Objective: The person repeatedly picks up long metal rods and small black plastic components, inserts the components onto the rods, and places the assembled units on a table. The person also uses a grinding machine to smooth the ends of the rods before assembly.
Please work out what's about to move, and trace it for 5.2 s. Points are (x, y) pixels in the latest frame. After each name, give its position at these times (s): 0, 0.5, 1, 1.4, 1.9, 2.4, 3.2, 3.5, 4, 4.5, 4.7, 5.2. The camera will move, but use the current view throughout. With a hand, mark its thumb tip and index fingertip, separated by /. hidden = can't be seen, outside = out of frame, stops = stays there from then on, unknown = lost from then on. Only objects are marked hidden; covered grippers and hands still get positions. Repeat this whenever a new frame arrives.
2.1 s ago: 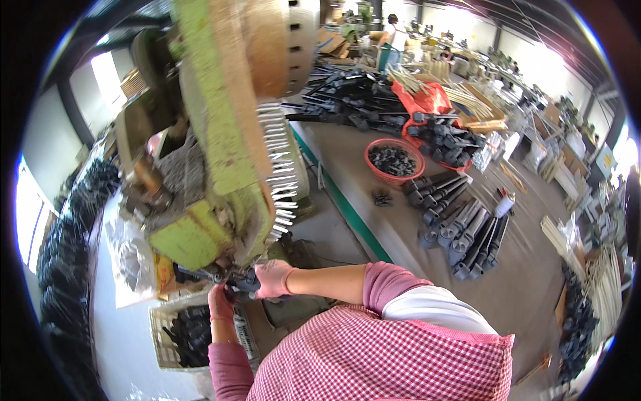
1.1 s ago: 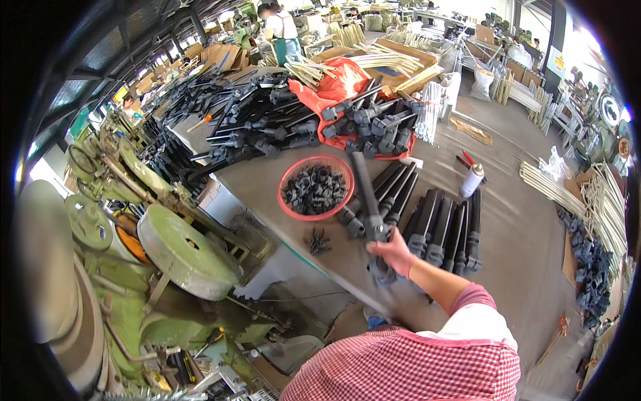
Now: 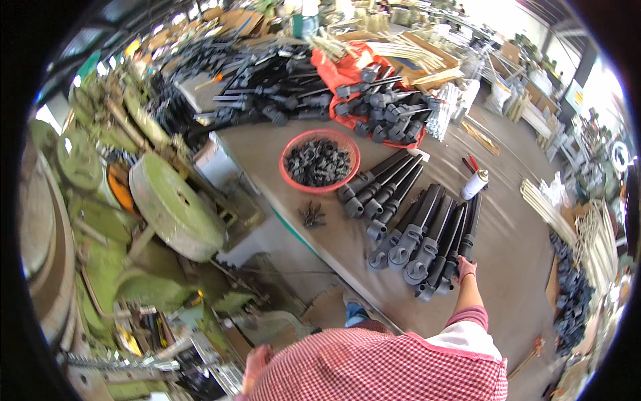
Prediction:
black metal rod with plastic joint: (470, 233) (463, 240) (296, 251) (256, 283) (246, 286) (233, 303) (194, 360) (167, 364) (180, 360) (177, 358) (177, 361) (193, 356)
small black plastic clip: hidden hidden hidden (311, 219) (340, 242) (270, 323) (198, 353) (175, 361) (197, 351) (200, 351) (199, 352) hidden
left hand: (277, 352)/(272, 351) (304, 304)/(310, 302) (271, 228)/(292, 229) (252, 282)/(265, 283) (257, 290)/(253, 275) (239, 294)/(244, 297) (201, 373)/(202, 363) (178, 364)/(182, 352) (176, 352)/(183, 350) (179, 351)/(185, 347) (180, 355)/(185, 349) (152, 358)/(157, 352)
right hand: (459, 256)/(469, 262) (475, 275)/(472, 267) (359, 287)/(342, 283) (303, 231)/(313, 227) (340, 248)/(345, 240) (282, 318)/(276, 310) (206, 370)/(205, 355) (186, 372)/(192, 361) (208, 370)/(204, 347) (208, 372)/(202, 351) (209, 372)/(202, 350) (207, 364)/(202, 337)

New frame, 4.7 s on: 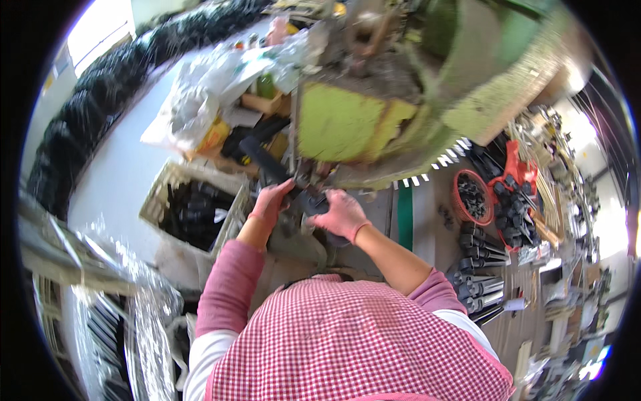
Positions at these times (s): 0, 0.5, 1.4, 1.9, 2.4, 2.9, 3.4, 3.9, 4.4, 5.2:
black metal rod with plastic joint: (286, 181) (328, 195) (525, 228) hidden hidden hidden hidden hidden hidden hidden
black metal rod with plastic joint: (480, 323) (480, 323) (480, 323) (470, 327) (493, 307) (418, 213) (417, 219) (416, 211) (402, 209) (311, 167)
small black plastic clip: hidden hidden hidden hidden hidden (445, 232) (444, 228) (431, 243) (410, 241) (323, 176)
left hand: (287, 182)/(295, 184) (257, 153)/(266, 156) (322, 222)/(319, 227) (349, 229)/(345, 229) (404, 243)/(405, 244) (427, 201)/(427, 206) (427, 221)/(423, 225) (428, 199)/(425, 208) (414, 196)/(410, 204) (305, 200)/(307, 193)
right hand: (311, 220)/(323, 202) (329, 213)/(345, 195) (522, 230)/(520, 233) (479, 322)/(479, 331) (485, 311)/(484, 309) (440, 229)/(442, 235) (438, 227)/(449, 230) (436, 244)/(429, 239) (422, 239)/(417, 237) (329, 194)/(327, 197)

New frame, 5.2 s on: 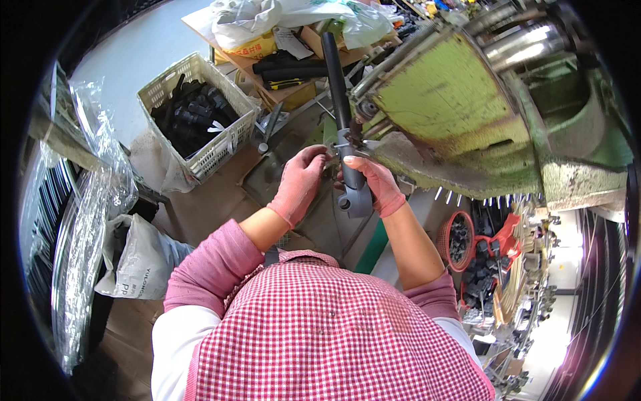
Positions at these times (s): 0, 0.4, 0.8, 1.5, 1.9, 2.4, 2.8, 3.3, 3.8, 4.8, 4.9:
black metal rod with plastic joint: (344, 125) (337, 124) (313, 133) (315, 126) (317, 138) (416, 252) (487, 295) hidden hidden hidden hidden
black metal rod with plastic joint: (421, 346) (421, 346) (421, 346) (421, 346) (421, 346) (421, 346) (421, 346) (421, 346) (413, 359) (436, 234) (437, 233)
small black plastic clip: (353, 140) (355, 140) (337, 160) (335, 159) hidden hidden hidden hidden hidden hidden hidden
left hand: (322, 154)/(325, 148) (348, 117)/(336, 145) (317, 125)/(315, 137) (314, 117)/(313, 124) (305, 103)/(308, 106) (264, 135)/(264, 140) (325, 203)/(323, 204) (347, 220)/(344, 219) (359, 243)/(357, 243) (428, 236)/(423, 234) (428, 236)/(424, 233)
right hand: (350, 162)/(344, 163) (346, 162)/(345, 162) (320, 177)/(334, 162) (318, 178)/(334, 166) (316, 168)/(331, 165) (389, 265)/(388, 263) (472, 290)/(470, 284) (422, 345)/(420, 356) (404, 350)/(402, 349) (412, 251)/(415, 256) (412, 253)/(415, 258)

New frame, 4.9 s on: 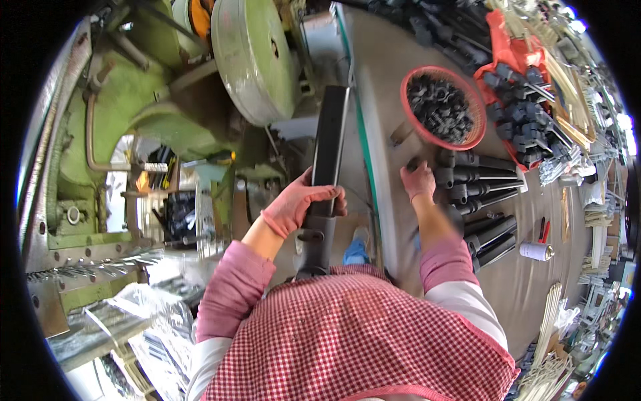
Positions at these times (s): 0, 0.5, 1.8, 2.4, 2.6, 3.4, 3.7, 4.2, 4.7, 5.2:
black metal rod with plastic joint: (324, 180) (320, 179) (299, 186) (256, 173) (218, 157) (200, 180) (204, 178) (209, 182) (206, 196) (283, 191)
small black plastic clip: (413, 164) (415, 186) (271, 247) (198, 222) (176, 213) (187, 223) (197, 220) (195, 223) hidden hidden
left hand: (333, 184)/(334, 179) (310, 181)/(326, 190) (237, 200)/(245, 209) (186, 241)/(185, 229) (172, 233)/(177, 221) (166, 219)/(178, 221) (168, 211)/(176, 208) (168, 212)/(174, 215) (148, 220)/(155, 221) (263, 215)/(276, 223)
right hand: (406, 166)/(418, 165) (409, 188)/(414, 182) (276, 253)/(284, 237) (190, 237)/(195, 225) (184, 226)/(194, 223) (192, 249)/(197, 222) (196, 247)/(199, 221) (200, 245)/(196, 215) (188, 247)/(204, 221) (295, 272)/(311, 248)

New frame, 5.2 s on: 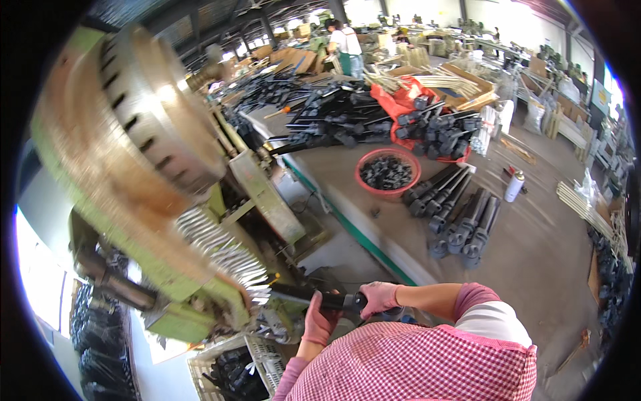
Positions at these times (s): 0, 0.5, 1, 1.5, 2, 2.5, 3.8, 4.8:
black metal rod with plastic joint: (324, 299) (385, 217) (443, 114) hidden hidden hidden hidden hidden
black metal rod with plastic joint: (468, 223) (468, 223) (468, 223) (468, 223) (468, 223) (442, 211) (354, 245) (317, 311)
small black plastic clip: (376, 212) (376, 212) (376, 212) (376, 212) (376, 212) (376, 212) (376, 263) (334, 339)
left hand: (319, 297)/(331, 299) (381, 229)/(386, 231) (336, 295)/(343, 296) (337, 291)/(345, 293) (351, 273)/(356, 275) (369, 243)/(377, 246) (357, 254)/(359, 253) (316, 303)/(322, 306)
right hand: (363, 316)/(365, 300) (404, 247)/(405, 244) (438, 119)/(441, 122) (482, 230)/(495, 234) (482, 237)/(483, 242) (437, 206)/(439, 203) (384, 259)/(380, 259) (355, 331)/(350, 326)

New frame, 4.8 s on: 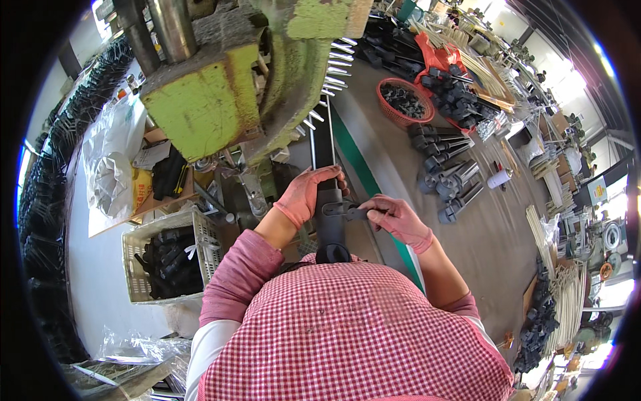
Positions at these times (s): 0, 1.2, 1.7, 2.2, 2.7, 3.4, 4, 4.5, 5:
black metal rod with plastic joint: (327, 180) (240, 160) (222, 177) (225, 181) (221, 180) (313, 186) (376, 159) (396, 149) (412, 123)
small black plastic clip: (351, 212) (243, 167) (249, 182) (254, 185) (253, 187) hidden hidden hidden hidden
left hand: (336, 168)/(339, 175) (239, 189)/(243, 180) (234, 174)/(245, 183) (216, 167)/(215, 179) (217, 172)/(224, 176) (276, 226)/(284, 229) (384, 142)/(385, 146) (408, 131)/(406, 134) (421, 101)/(418, 101)
right hand: (368, 212)/(360, 208) (256, 174)/(260, 182) (259, 205)/(263, 182) (261, 210)/(267, 182) (261, 211)/(267, 180) (321, 213)/(334, 205) (401, 198)/(399, 192) (419, 190)/(413, 188) (434, 164)/(431, 164)

